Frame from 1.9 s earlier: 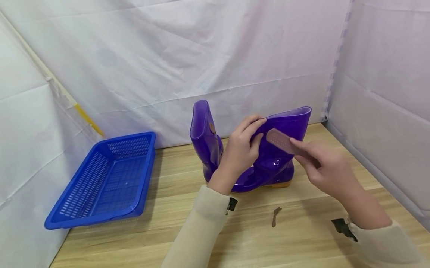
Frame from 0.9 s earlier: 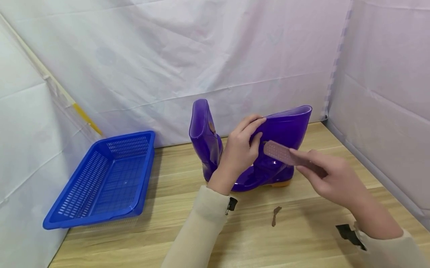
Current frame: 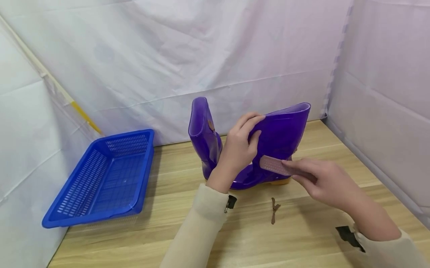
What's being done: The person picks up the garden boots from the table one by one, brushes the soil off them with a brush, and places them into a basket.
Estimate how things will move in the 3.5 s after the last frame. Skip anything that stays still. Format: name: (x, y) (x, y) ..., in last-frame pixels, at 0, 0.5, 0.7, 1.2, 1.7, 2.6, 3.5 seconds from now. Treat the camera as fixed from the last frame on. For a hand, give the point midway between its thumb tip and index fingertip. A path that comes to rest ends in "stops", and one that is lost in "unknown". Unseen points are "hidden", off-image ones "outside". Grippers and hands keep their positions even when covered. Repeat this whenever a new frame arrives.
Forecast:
purple rubber boot: (271, 150) (273, 150) (273, 150) (274, 150) (274, 162) (273, 169) hidden
pinkish-brown scrub brush: (284, 168) (289, 165) (290, 165) (300, 161) (311, 159) (316, 160) hidden
left hand: (264, 123) (268, 121) (268, 121) (267, 123) (275, 128) (278, 130) unknown
right hand: (291, 172) (296, 171) (293, 170) (306, 166) (319, 165) (324, 166) unknown

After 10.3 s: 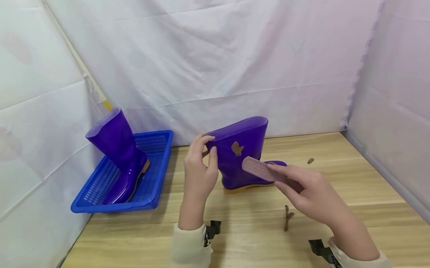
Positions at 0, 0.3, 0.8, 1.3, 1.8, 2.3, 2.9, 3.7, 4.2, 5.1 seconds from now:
pinkish-brown scrub brush: (268, 173) (264, 166) (263, 150) (253, 150) (257, 158) (260, 153) (251, 148) (255, 159) (252, 149) (251, 147)
left hand: (216, 144) (220, 143) (220, 141) (220, 144) (219, 145) (221, 144) (220, 141) (221, 135) stops
right hand: (274, 178) (271, 172) (269, 154) (258, 151) (263, 161) (267, 156) (257, 152) (260, 161) (257, 152) (258, 150)

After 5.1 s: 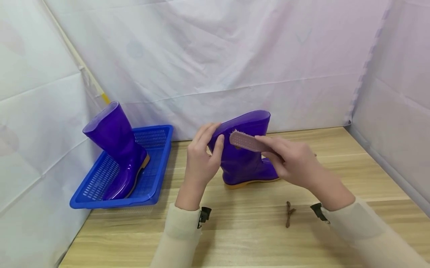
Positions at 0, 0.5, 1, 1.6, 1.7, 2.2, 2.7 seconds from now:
pinkish-brown scrub brush: (254, 144) (252, 163) (259, 142) (255, 161) (256, 161) (258, 161) hidden
right hand: (261, 147) (258, 165) (264, 146) (261, 163) (261, 163) (266, 164) unknown

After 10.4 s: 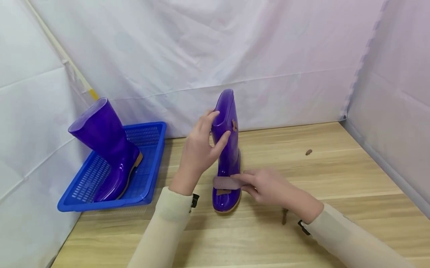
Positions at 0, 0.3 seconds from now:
pinkish-brown scrub brush: (232, 183) (233, 196)
right hand: (237, 185) (238, 196)

